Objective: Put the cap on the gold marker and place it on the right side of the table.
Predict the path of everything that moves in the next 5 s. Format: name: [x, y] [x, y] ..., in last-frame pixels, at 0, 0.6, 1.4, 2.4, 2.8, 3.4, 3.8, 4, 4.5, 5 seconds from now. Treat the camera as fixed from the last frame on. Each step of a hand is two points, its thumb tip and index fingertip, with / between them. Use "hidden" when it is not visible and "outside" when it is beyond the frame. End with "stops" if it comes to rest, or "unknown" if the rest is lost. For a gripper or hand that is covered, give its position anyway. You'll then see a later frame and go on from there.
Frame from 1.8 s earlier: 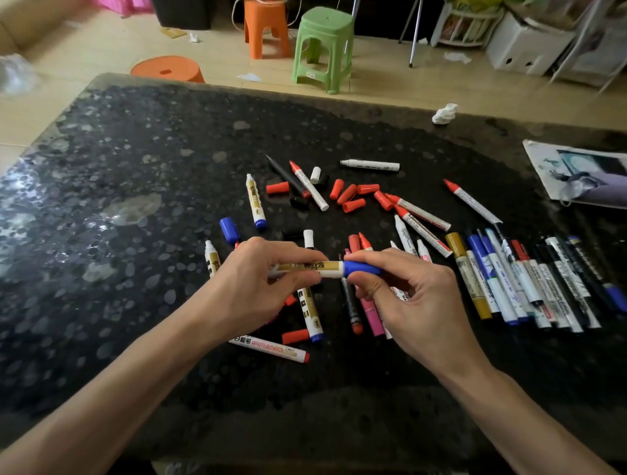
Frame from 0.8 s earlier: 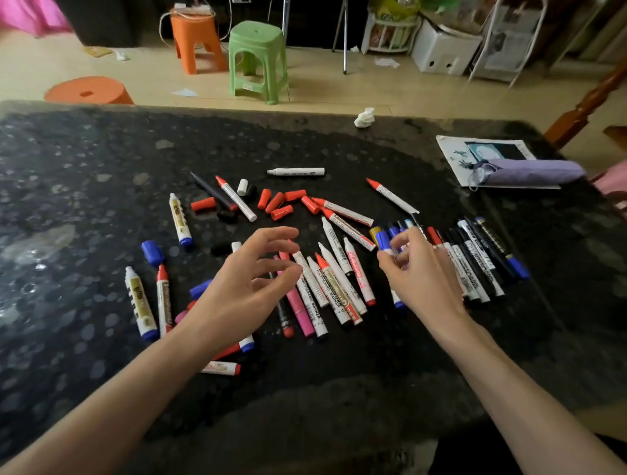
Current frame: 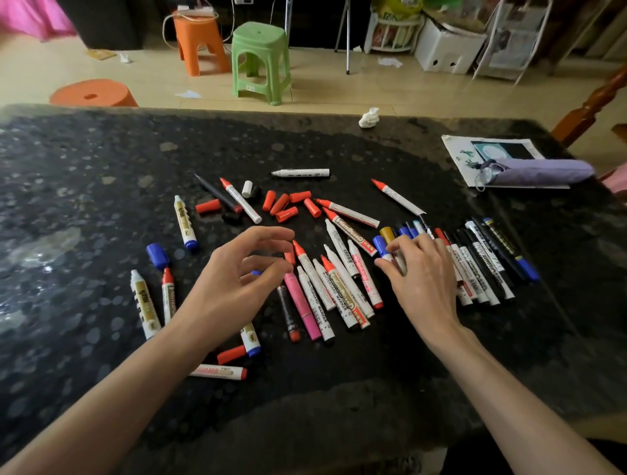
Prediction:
gold-labelled marker with blue cap: [391, 268] [376, 273] stops
gold-labelled marker: [250, 336] [250, 336] [229, 316] [148, 286] [161, 288] [186, 292] [197, 292] [202, 288] [223, 276] [307, 248]
blue marker cap: hidden [250, 284] [250, 284] [251, 280] [257, 271] [239, 282] [246, 283] [250, 280] [267, 268] [351, 218]
left hand: [286, 263]/[296, 234] [214, 256]/[227, 230] [182, 287]/[196, 272] [167, 277]/[185, 282] [179, 288]/[195, 269] [201, 296]/[216, 273] [210, 295]/[225, 273] [213, 292]/[230, 272] [230, 280]/[248, 261] [294, 275]/[295, 233]
right hand: [378, 259]/[392, 250] [354, 273]/[353, 267] [222, 322]/[246, 319] [241, 292]/[241, 263] [260, 285]/[247, 255] [245, 293]/[235, 264] [246, 288]/[238, 268] [247, 285]/[241, 266] [264, 273]/[255, 253] [317, 243]/[315, 236]

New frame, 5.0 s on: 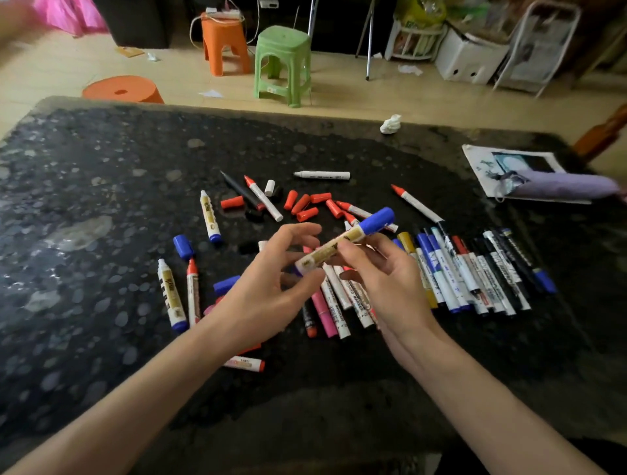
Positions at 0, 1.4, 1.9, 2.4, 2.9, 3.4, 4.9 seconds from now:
gold-labelled marker: [333, 247] [430, 273] stops
blue marker cap: [377, 220] [417, 241] stops
gold-labelled marker: [171, 295] hidden [153, 300] [164, 274] [196, 270] [247, 266] [264, 273]
blue marker cap: [226, 285] [226, 285] [226, 285] [226, 285] [267, 265] [322, 247] [314, 265]
left hand: [319, 272]/[322, 232] [197, 283]/[212, 263] [189, 294]/[180, 288] [171, 281]/[171, 254] [202, 272]/[212, 263] [253, 268]/[259, 264] [267, 273]/[286, 258]
right hand: [342, 243]/[340, 236] [335, 271]/[332, 260] [262, 293]/[258, 279] [239, 277]/[228, 264] [276, 271]/[272, 252] [333, 250]/[326, 240] [315, 269]/[308, 253]

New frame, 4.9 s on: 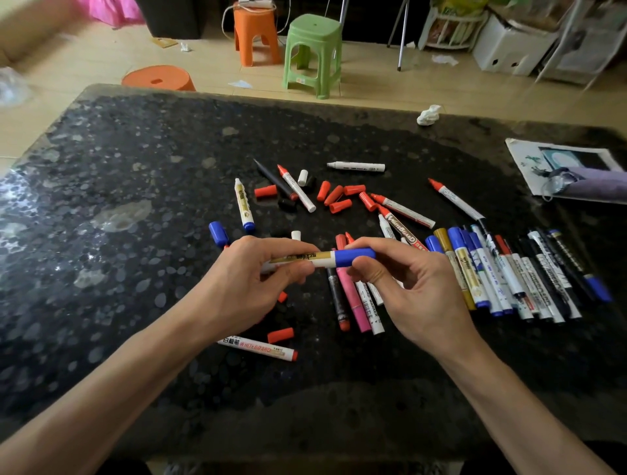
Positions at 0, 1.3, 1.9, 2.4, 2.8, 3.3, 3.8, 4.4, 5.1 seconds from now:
gold-labelled marker: [306, 261] [496, 266] [502, 275] stops
blue marker cap: [354, 257] [487, 240] stops
gold-labelled marker: [244, 205] [244, 205] [244, 205] [244, 205] [244, 205] [235, 202] [345, 211] [385, 247] [370, 252]
blue marker cap: [218, 233] [218, 233] [218, 233] [218, 233] [202, 228] [196, 203] [244, 200] [306, 242] [319, 247]
left hand: [306, 263]/[325, 248] [348, 251]/[363, 221] [243, 219]/[259, 196] [214, 233]/[229, 209] [210, 230]/[211, 219] [198, 207]/[198, 195] [244, 206]/[244, 196] [306, 252]/[312, 238] [315, 252]/[328, 234]
right hand: [356, 261]/[348, 244] [487, 250]/[502, 242] [359, 247]/[361, 238] [300, 272]/[302, 259] [281, 231]/[282, 221] [236, 210]/[252, 207] [364, 227]/[356, 216] [411, 249]/[393, 233] [384, 259]/[371, 239]

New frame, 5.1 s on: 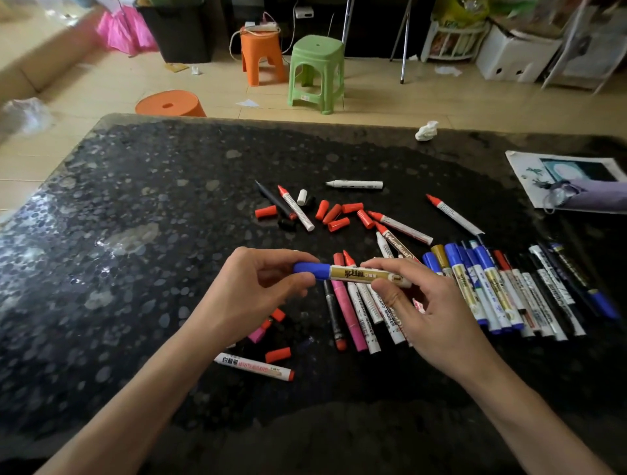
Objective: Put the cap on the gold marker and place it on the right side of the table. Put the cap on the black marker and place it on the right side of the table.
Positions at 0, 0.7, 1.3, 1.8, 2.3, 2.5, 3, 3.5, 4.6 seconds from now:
gold-labelled marker: [361, 275] [362, 284] [464, 286] [453, 283] [453, 291] stops
blue marker cap: [312, 270] [316, 268] [450, 252] [440, 256] stops
black marker: [275, 199] [275, 199] [275, 199] [275, 199] [275, 199] [275, 199] [258, 186] [220, 200] [214, 207]
black marker cap: [286, 225] [286, 225] [286, 225] [286, 225] [286, 225] [286, 225] [286, 225] [286, 225] [294, 280]
left hand: [308, 276]/[319, 259] [313, 274]/[328, 261] [337, 278]/[350, 246] [289, 247]/[307, 228] [223, 214]/[239, 196] [223, 216]/[239, 200] [223, 209]/[234, 206] [216, 216]/[227, 220] [216, 211]/[223, 214]
right hand: [374, 282]/[362, 262] [362, 293]/[356, 275] [454, 272]/[469, 281] [440, 272]/[455, 264] [327, 257]/[334, 246] [283, 219]/[290, 207] [266, 196]/[271, 198] [290, 230]/[295, 211] [283, 286]/[285, 271]

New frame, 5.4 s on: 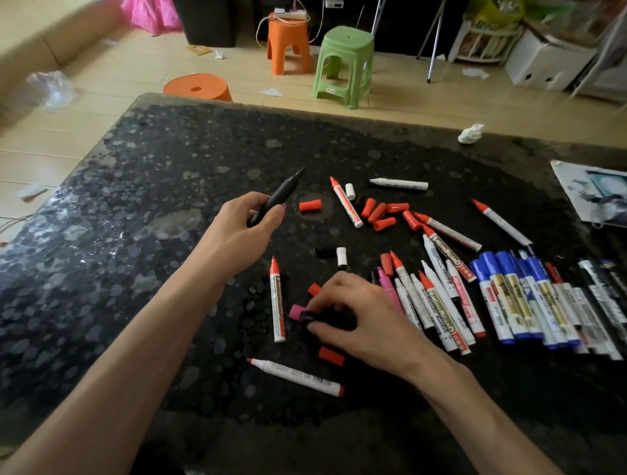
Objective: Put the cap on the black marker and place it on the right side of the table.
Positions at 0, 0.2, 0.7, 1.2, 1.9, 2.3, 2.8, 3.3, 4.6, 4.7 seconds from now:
black marker: [276, 198] [316, 233] [342, 265] [348, 260] [349, 262] [354, 269] [361, 290] [325, 254] [308, 216] [311, 218]
black marker cap: [313, 317] [367, 266] [411, 265] [422, 266] [412, 267] [402, 273] [403, 294] [371, 314] [366, 313] [366, 313]
black marker cap: [360, 200] [360, 200] [360, 200] [360, 200] [360, 200] [360, 200] [360, 200] [360, 200] [377, 215] [404, 230]
left hand: [282, 202]/[286, 208] [312, 238]/[325, 241] [340, 271]/[355, 261] [346, 266]/[361, 255] [346, 268]/[359, 253] [352, 275]/[371, 265] [354, 290]/[366, 295] [325, 260]/[324, 263] [316, 219]/[311, 230] [319, 220]/[316, 232]
right hand: [312, 324]/[309, 309] [368, 273]/[361, 258] [411, 277]/[408, 252] [414, 271]/[405, 256] [411, 275]/[410, 255] [402, 280]/[399, 260] [404, 300]/[397, 280] [370, 319]/[368, 301] [383, 218]/[381, 202] [412, 235]/[403, 220]

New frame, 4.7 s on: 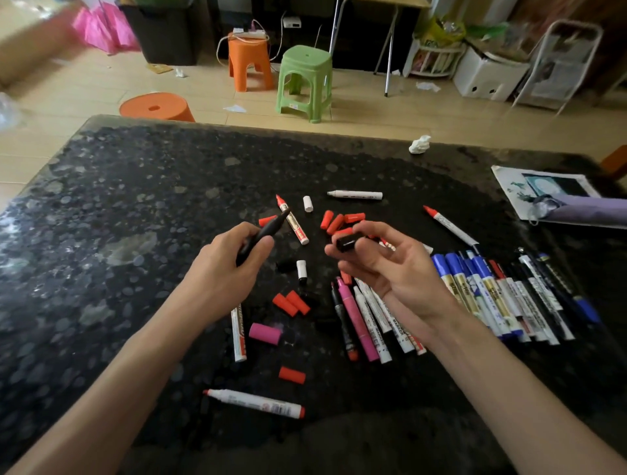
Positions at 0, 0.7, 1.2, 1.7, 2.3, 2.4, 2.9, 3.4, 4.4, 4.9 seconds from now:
black marker: [263, 236] [308, 276] [312, 287] [307, 292] [264, 260] [265, 261] [274, 268] [272, 268] [235, 239] [299, 271]
black marker cap: [309, 299] [309, 299] [309, 299] [309, 299] [309, 299] [309, 299] [315, 297] [308, 280] [295, 258] [366, 261]
black marker cap: [350, 242] [375, 271] [355, 288] [353, 289] [322, 335] [319, 331] stops
left hand: [271, 237]/[269, 249] [310, 282]/[322, 272] [315, 288]/[327, 285] [306, 293]/[310, 302] [273, 267]/[265, 265] [272, 268]/[266, 268] [289, 287]/[288, 282] [291, 281]/[291, 279] [251, 248]/[253, 244] [311, 283]/[321, 277]
right hand: [358, 247]/[350, 232] [373, 283]/[371, 257] [354, 298]/[350, 275] [348, 298]/[348, 281] [314, 344]/[311, 324] [312, 331]/[313, 309] [314, 295]/[315, 292] [310, 281]/[311, 273] [283, 266]/[288, 254] [370, 270]/[367, 251]

